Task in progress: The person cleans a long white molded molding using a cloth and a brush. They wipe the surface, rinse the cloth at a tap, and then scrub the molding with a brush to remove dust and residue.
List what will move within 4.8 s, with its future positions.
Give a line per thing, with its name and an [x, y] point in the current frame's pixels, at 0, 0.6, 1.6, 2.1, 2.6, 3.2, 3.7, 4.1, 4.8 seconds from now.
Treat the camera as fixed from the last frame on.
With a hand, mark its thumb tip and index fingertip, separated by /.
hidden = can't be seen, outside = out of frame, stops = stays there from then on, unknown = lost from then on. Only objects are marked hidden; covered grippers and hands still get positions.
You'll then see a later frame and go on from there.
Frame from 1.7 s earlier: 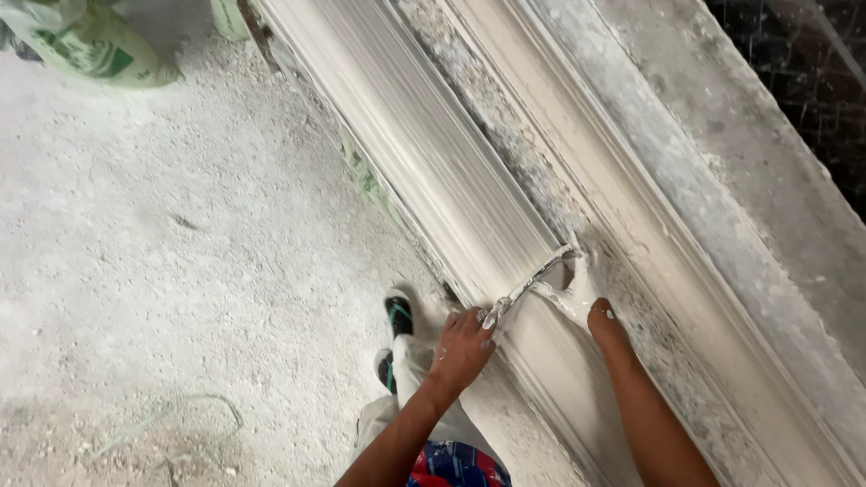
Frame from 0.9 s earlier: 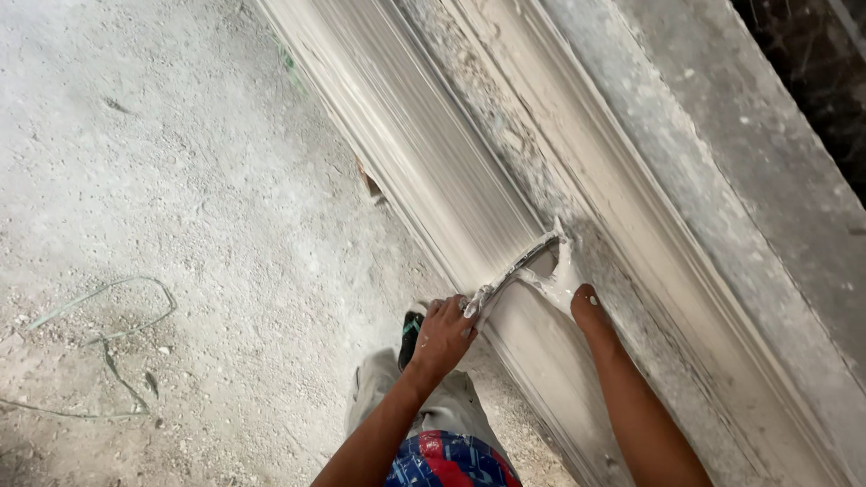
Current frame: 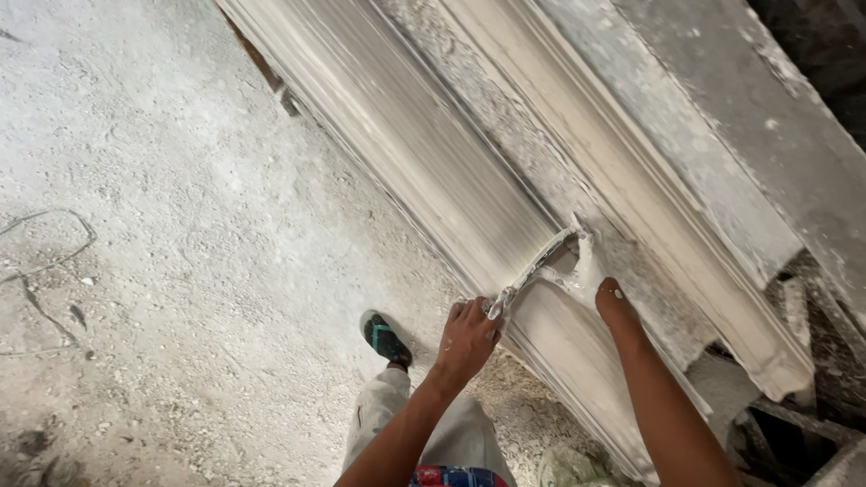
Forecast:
curved plaster profile scraper: [536, 264] [595, 352] [652, 416] [679, 413] [648, 436] [514, 307] [372, 161] [380, 142] [427, 157]
left hand: [499, 329]/[501, 306] [566, 414]/[566, 395] [614, 474]/[629, 447] [666, 463]/[664, 434] [619, 485]/[619, 455] [521, 383]/[503, 347] [389, 238]/[374, 214] [387, 218]/[369, 191] [385, 209]/[384, 189]
right hand: [618, 276]/[622, 275] [625, 378]/[645, 341] [639, 432]/[628, 417] [659, 436]/[638, 437] [675, 443]/[660, 456] [659, 287]/[651, 320] [485, 68]/[480, 105] [482, 72]/[471, 92] [453, 154]/[473, 103]

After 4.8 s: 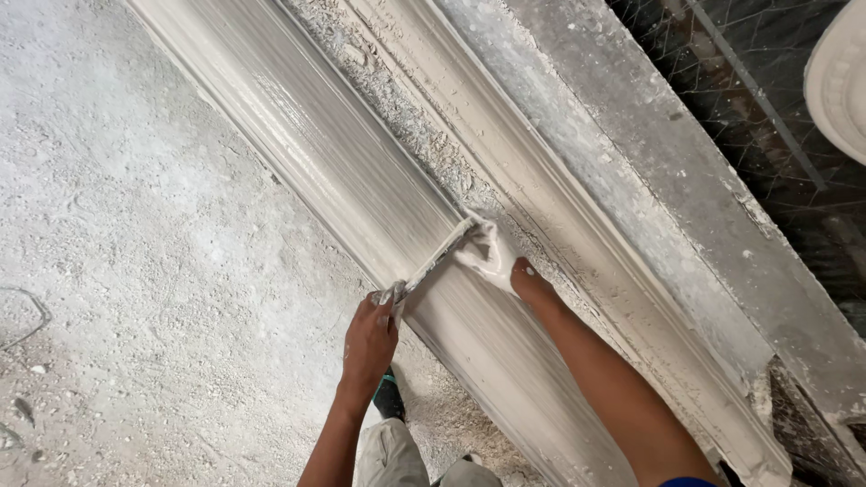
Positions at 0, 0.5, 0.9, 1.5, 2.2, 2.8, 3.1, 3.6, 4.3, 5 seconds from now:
curved plaster profile scraper: [434, 258] [441, 268] [432, 256] [506, 331] [600, 444] outside outside outside outside outside
left hand: [394, 311]/[392, 292] [405, 318]/[398, 297] [401, 305]/[394, 287] [469, 396]/[471, 385] outside outside outside outside outside outside
right hand: [459, 253]/[478, 208] [457, 261]/[477, 219] [443, 252]/[465, 201] [521, 322]/[538, 292] [620, 450]/[638, 404] outside outside outside outside outside

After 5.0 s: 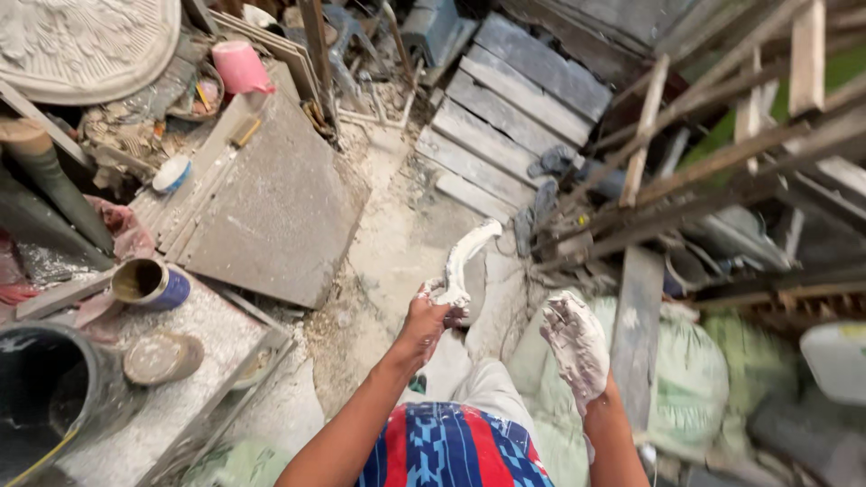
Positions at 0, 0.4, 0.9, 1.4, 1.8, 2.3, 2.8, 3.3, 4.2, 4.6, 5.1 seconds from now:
curved plaster profile scraper: [459, 260] [442, 173] [423, 125] [407, 142] [432, 149] [418, 171] [388, 175] [373, 188] stops
left hand: [455, 299]/[451, 284] [452, 207]/[445, 201] [438, 142]/[433, 141] [429, 148]/[420, 156] [451, 144]/[448, 159] [427, 168]/[422, 187] [399, 186]/[378, 196] [370, 200]/[362, 209] [335, 164]/[338, 164] [344, 148]/[341, 153] [353, 149]/[349, 163]
right hand: [571, 305]/[565, 297] [546, 174]/[536, 174] [478, 71]/[472, 81] [395, 74]/[395, 89] [378, 71]/[388, 94] [382, 134]/[386, 143] [366, 181]/[365, 180] [341, 189]/[337, 195] [344, 160]/[345, 167] [350, 168]/[353, 172] [337, 183]/[340, 187]

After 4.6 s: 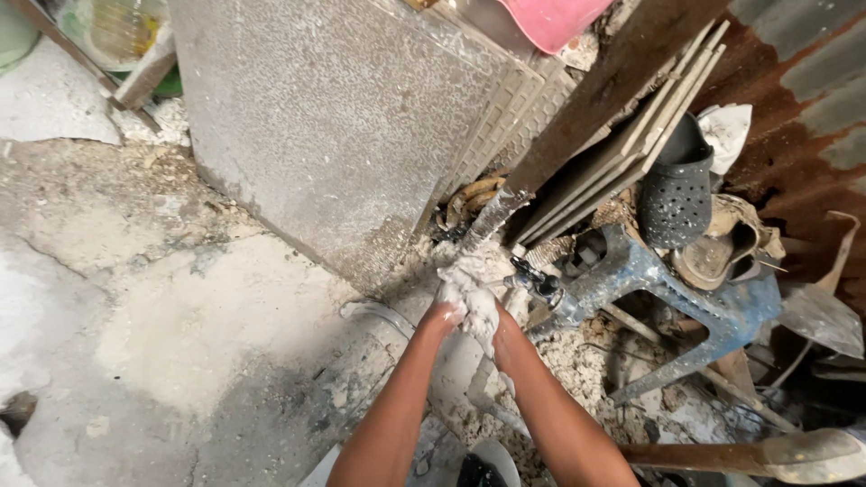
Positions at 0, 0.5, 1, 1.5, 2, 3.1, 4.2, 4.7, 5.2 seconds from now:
curved plaster profile scraper: [382, 314] [382, 314] [382, 314] [382, 314] [382, 314] [382, 314] [382, 314] [375, 323] [437, 296]
left hand: [483, 278]/[479, 276] [472, 289]/[461, 286] [463, 261]/[464, 263] [462, 285]/[464, 272] [479, 290]/[492, 288] [479, 289]/[454, 265] [441, 289]/[440, 292] [395, 331]/[395, 321] [438, 309]/[432, 288]
right hand: [453, 287]/[448, 292] [446, 269]/[442, 276] [457, 290]/[449, 296] [427, 269]/[427, 279] [428, 231]/[418, 236] [433, 246]/[433, 260] [460, 297]/[447, 291] [458, 319]/[452, 313] [436, 340]/[426, 364]

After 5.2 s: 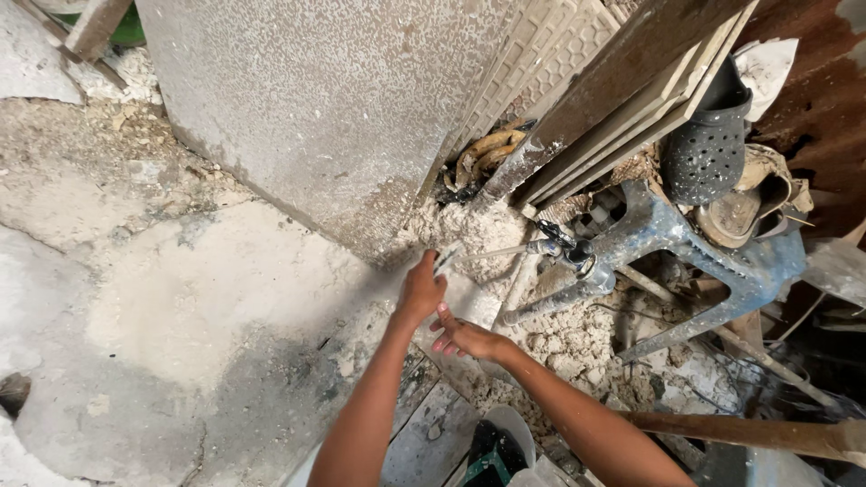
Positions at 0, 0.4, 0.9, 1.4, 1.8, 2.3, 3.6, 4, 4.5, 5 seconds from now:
curved plaster profile scraper: [442, 261] [483, 267] [489, 264] [462, 272] [472, 276] [467, 267] [462, 274] [464, 282] [478, 267] [491, 269]
left hand: [442, 273]/[434, 251] [465, 251]/[474, 249] [460, 242]/[459, 234] [417, 248]/[432, 255] [436, 256]/[437, 259] [464, 269]/[461, 260] [445, 224]/[462, 241] [486, 236]/[475, 240] [473, 225]/[497, 228] [495, 239]/[497, 211]
right hand: [441, 305]/[431, 328] [475, 267]/[457, 263] [485, 264]/[472, 262] [466, 266]/[450, 269] [471, 272]/[460, 283] [484, 250]/[467, 260] [464, 288]/[473, 279] [463, 288]/[475, 282] [488, 265]/[465, 253] [505, 233]/[486, 218]

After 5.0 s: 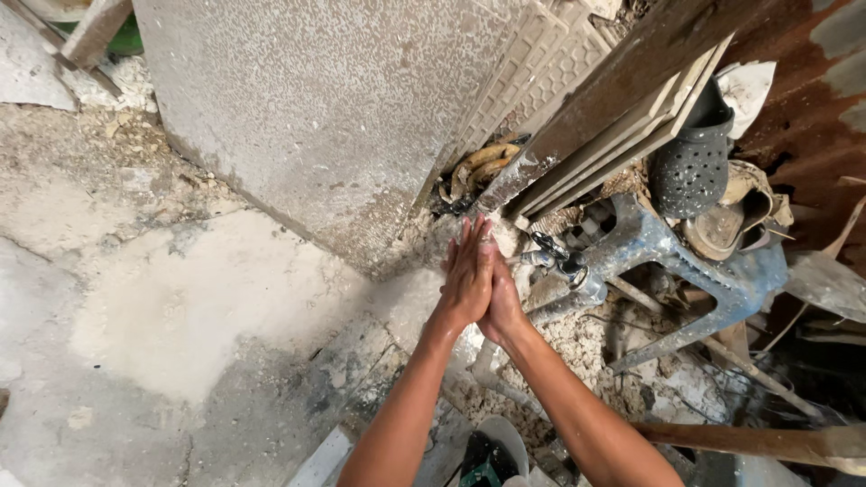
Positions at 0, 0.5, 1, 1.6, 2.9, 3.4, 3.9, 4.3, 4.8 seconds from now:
curved plaster profile scraper: [485, 280] [498, 282] [497, 249] [482, 267] [446, 306] hidden outside outside hidden
left hand: [488, 250]/[490, 223] [496, 282]/[496, 261] [476, 261]/[464, 237] [440, 275]/[449, 290] [459, 339]/[425, 286] unknown
right hand: [498, 244]/[479, 229] [496, 230]/[488, 248] [491, 227]/[478, 230] [474, 247]/[484, 249] [457, 259]/[421, 299] outside outside/[5, 141] outside unknown

